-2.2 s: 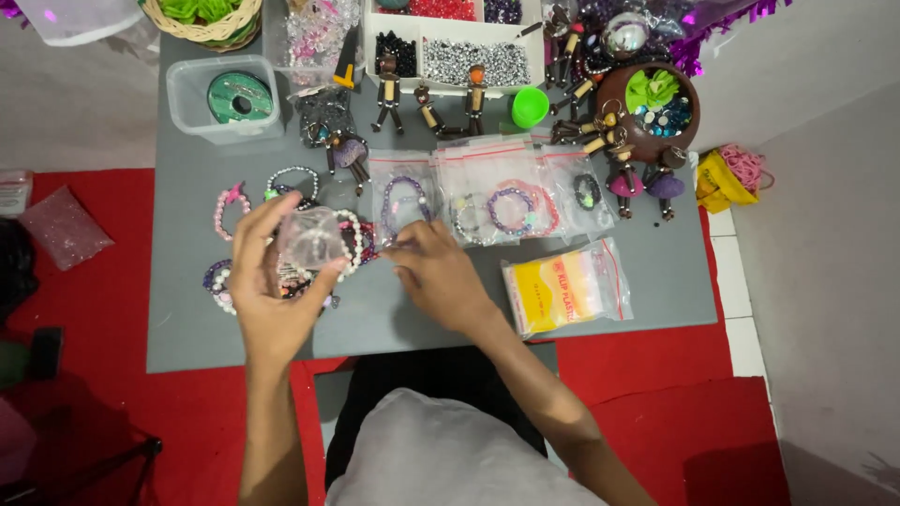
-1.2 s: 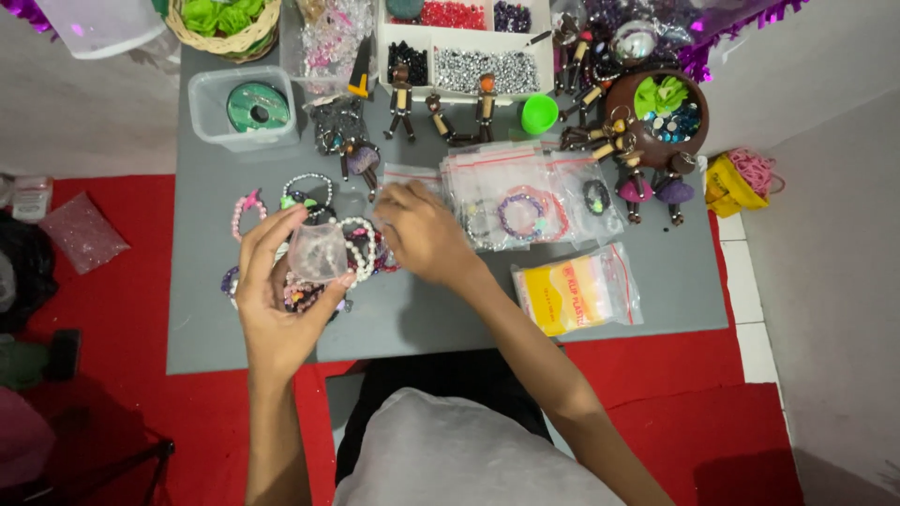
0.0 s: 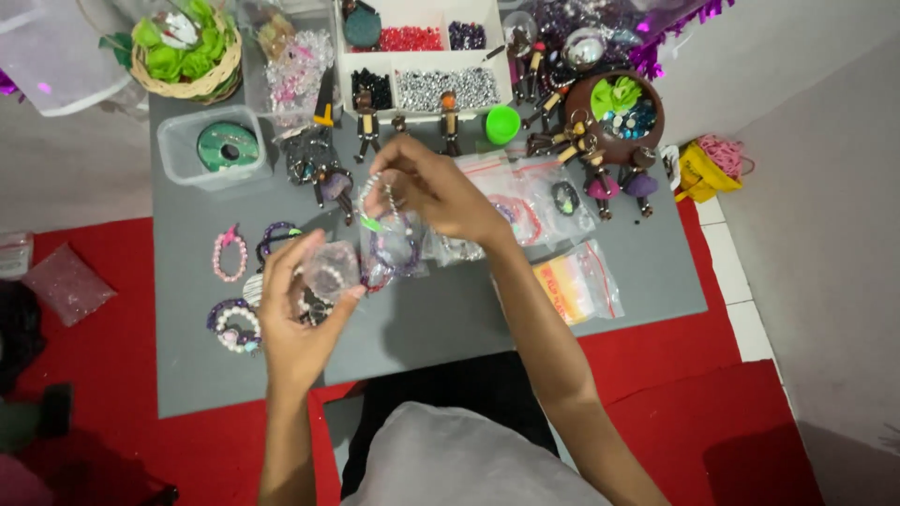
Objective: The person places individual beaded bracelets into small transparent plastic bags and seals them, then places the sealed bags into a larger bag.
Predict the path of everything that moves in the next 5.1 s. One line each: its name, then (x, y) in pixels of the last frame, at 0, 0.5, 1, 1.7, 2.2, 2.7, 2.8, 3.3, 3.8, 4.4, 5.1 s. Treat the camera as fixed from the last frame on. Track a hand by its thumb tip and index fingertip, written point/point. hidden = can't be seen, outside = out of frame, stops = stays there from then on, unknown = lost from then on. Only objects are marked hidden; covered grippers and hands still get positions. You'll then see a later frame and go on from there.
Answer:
small clear zip bag: (330, 273) (390, 252) (400, 249) (409, 233) (433, 245) (429, 254) (430, 256) (432, 258) (440, 257) (443, 260) (447, 256)
silver bead bracelet with green charm: (380, 200) (415, 210) (420, 206) (414, 225) (431, 250) hidden hidden hidden hidden (441, 268) (443, 262)
left hand: (363, 290)/(319, 233) (427, 264)/(383, 212) (440, 240)/(389, 201) (447, 242)/(394, 199) (404, 236)/(401, 235) (414, 240)/(420, 245) (423, 247)/(423, 246) (429, 248)/(433, 251) (427, 249)/(428, 248) (422, 249)/(420, 250) (422, 246)/(419, 246)
right hand: (381, 175)/(369, 168) (426, 188)/(411, 170) (432, 184)/(422, 168) (438, 256)/(427, 243) (460, 245)/(459, 211) (432, 246)/(433, 243) (435, 247)/(436, 246) (433, 251)/(437, 253) (448, 249)/(447, 249) (461, 247)/(463, 247) (472, 247)/(473, 236)

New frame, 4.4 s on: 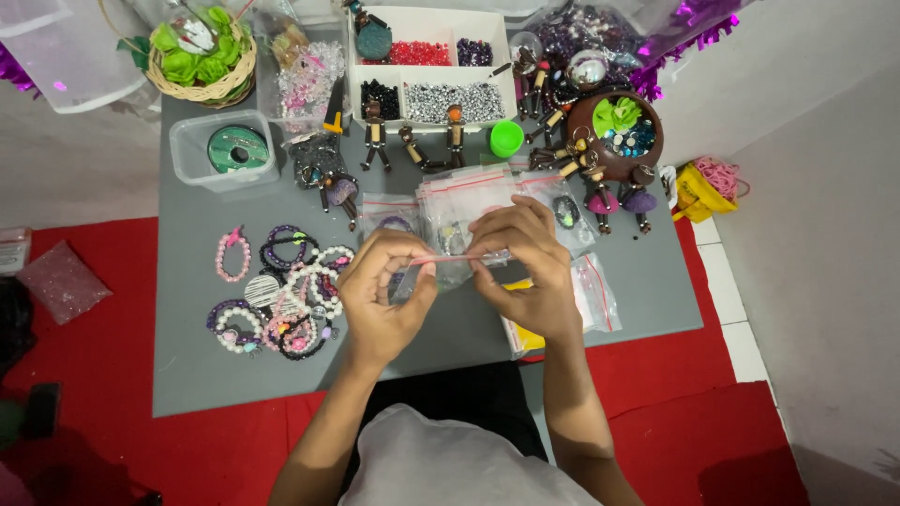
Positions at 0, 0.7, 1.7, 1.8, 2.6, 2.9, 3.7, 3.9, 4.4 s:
small clear zip bag: (449, 270) (453, 266) (460, 271) (459, 271) (461, 269) (459, 275) (435, 258) (429, 249) (389, 245)
silver bead bracelet with green charm: (449, 277) (450, 271) (460, 279) (459, 279) (458, 280) (458, 286) (434, 277) (433, 279) (390, 270)
left hand: (428, 258)/(427, 259) (428, 255)/(426, 255) (444, 259)/(440, 257) (445, 259)/(441, 258) (452, 258)/(450, 255) (448, 257)/(449, 258) (396, 237)/(402, 232) (411, 250)/(389, 206) (383, 250)/(371, 217)
right hand: (467, 257)/(468, 257) (477, 258)/(479, 247) (472, 259)/(473, 256) (473, 257)/(474, 256) (460, 257)/(460, 248) (464, 263)/(465, 258) (457, 274)/(454, 253) (451, 269)/(449, 254) (522, 255)/(530, 215)

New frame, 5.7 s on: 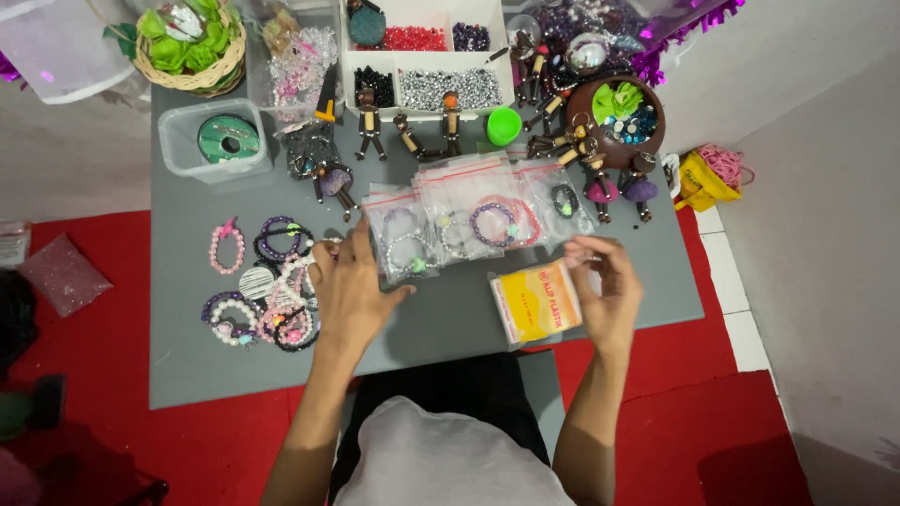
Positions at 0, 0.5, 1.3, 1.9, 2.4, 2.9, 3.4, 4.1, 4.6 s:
bagged purple bead bracelet: (494, 224) (487, 217) (401, 235) (401, 235) (401, 235) hidden hidden hidden hidden
bagged black bracelet with green charm: (564, 201) (564, 201) (564, 201) (565, 201) (557, 197) (432, 215) (392, 232) (404, 231) (404, 231)
left hand: (405, 293)/(365, 223) (411, 284)/(384, 235) (413, 282)/(374, 221) (407, 285)/(372, 221) (409, 276)/(379, 228) (401, 256)/(418, 239) (382, 231)/(368, 220) (386, 236)/(369, 217) (388, 249)/(379, 230)
right hand: (565, 257)/(577, 236) (502, 239)/(494, 227) (433, 261)/(426, 244) (560, 244)/(561, 236) (589, 225)/(588, 224) (485, 244)/(493, 243) (489, 262)/(491, 246) (547, 259)/(571, 227) (576, 233)/(574, 234)

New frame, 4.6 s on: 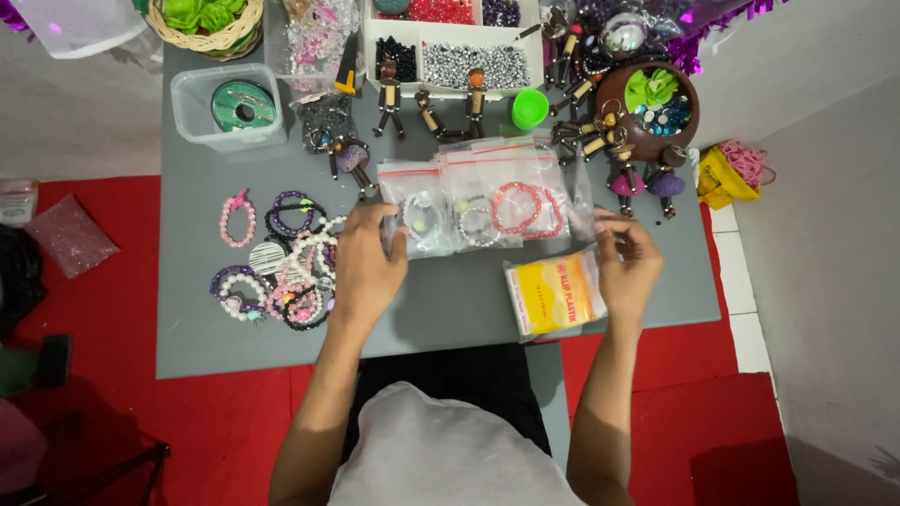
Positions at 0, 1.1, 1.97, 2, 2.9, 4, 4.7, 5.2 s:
bagged clear and white bead bracelet: (582, 201) (414, 205) stops
bagged pale pink bead bracelet: hidden (566, 209) (566, 209) (566, 209) (562, 190) (480, 191) stops
bagged coral red bead bracelet: (515, 205) (515, 205) (515, 205) (515, 205) (493, 208) (483, 209) stops
left hand: (402, 232)/(393, 210) (417, 226)/(385, 197) (455, 237)/(431, 200) (463, 241)/(447, 205) (477, 264)/(477, 227) (459, 242)/(472, 215) (440, 254)/(433, 212) (376, 284)/(359, 221)
right hand: (597, 226)/(596, 226) (451, 224)/(453, 226) (586, 230)/(594, 228) (585, 230)/(592, 230) (583, 212)/(591, 221) (511, 208)/(518, 177) (627, 236)/(634, 234) (617, 276)/(629, 275)

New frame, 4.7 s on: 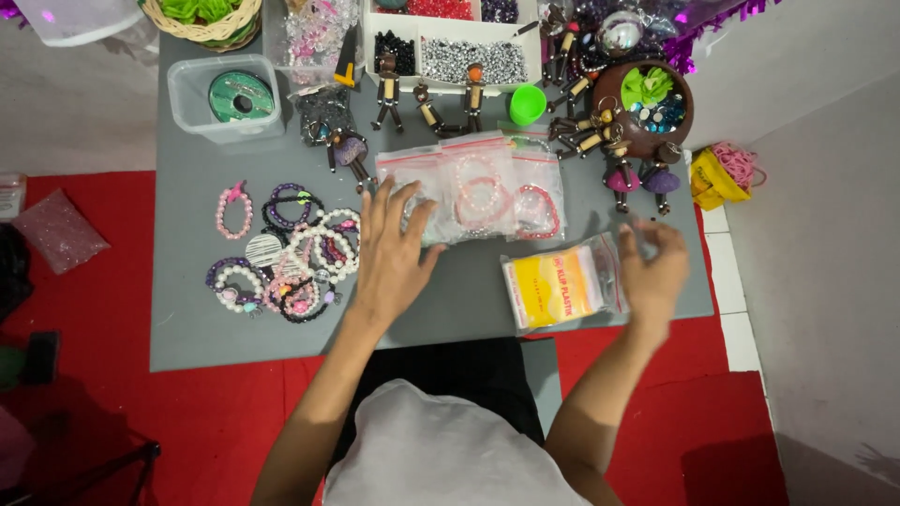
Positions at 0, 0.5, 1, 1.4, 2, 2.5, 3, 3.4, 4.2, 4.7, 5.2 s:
yellow-labelled pack of zip bags: (562, 285) (564, 287) (561, 286) (544, 288) (528, 290) (522, 292) (518, 290) (520, 283) (522, 269) (520, 269) (538, 276)
small clear zip bag: hidden hidden hidden hidden hidden hidden hidden hidden (578, 260) (631, 247) (656, 279)
left hand: (439, 247)/(434, 204) (375, 277)/(359, 213) (364, 267)/(360, 243) (373, 273)/(365, 242) (512, 325)/(507, 294) (512, 323)/(501, 303) (510, 324)/(498, 308) (509, 318)/(498, 302) (506, 309)/(489, 275) (507, 311)/(495, 284) (502, 311)/(492, 299)
right hand: (624, 231)/(631, 229) (614, 271)/(626, 270) (613, 267)/(622, 269) (605, 274)/(597, 261) (562, 297)/(563, 282) (563, 293)/(564, 284) (556, 292)/(556, 286) (576, 284)/(570, 276) (593, 262)/(596, 256) (669, 253)/(688, 254) (696, 275)/(704, 270)

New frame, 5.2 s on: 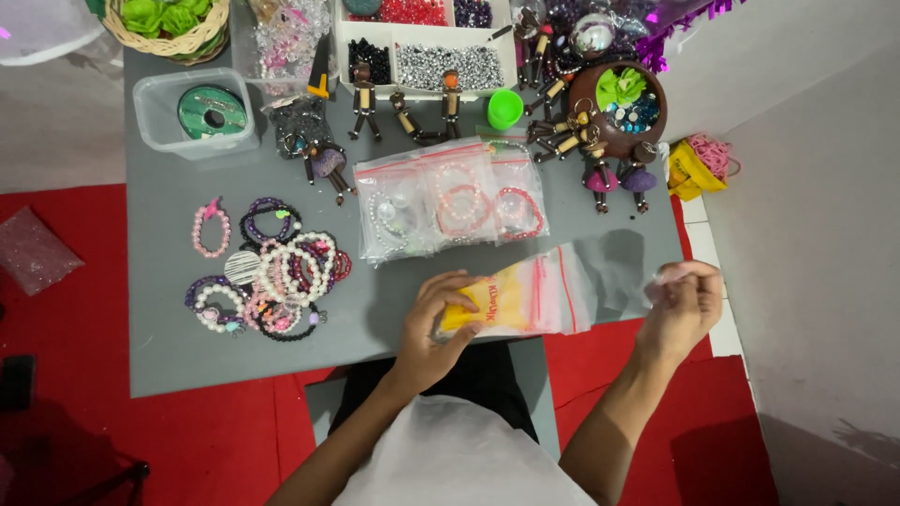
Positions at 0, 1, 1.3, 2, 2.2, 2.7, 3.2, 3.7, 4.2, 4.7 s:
yellow-labelled pack of zip bags: (515, 298) (570, 292) (566, 282) stops
small clear zip bag: (636, 281) (620, 328) (639, 295) (467, 275) (491, 263) (470, 266) (489, 275) (475, 265) (475, 280) (469, 282)
left hand: (486, 322)/(475, 311) (472, 345)/(431, 302) (451, 334)/(415, 297) (491, 320)/(468, 293) (476, 312)/(469, 299) (433, 284)/(434, 276) (445, 287)/(401, 230) (438, 261)/(427, 263) (474, 299)/(494, 237) (482, 311)/(484, 243)
right hand: (674, 276)/(681, 272) (601, 293)/(615, 313) (664, 281)/(657, 289) (483, 296)/(485, 304) (464, 312)/(474, 312) (499, 281)/(497, 291) (482, 294)/(493, 268) (502, 285)/(506, 264) (473, 289)/(483, 251) (465, 296)/(474, 255)

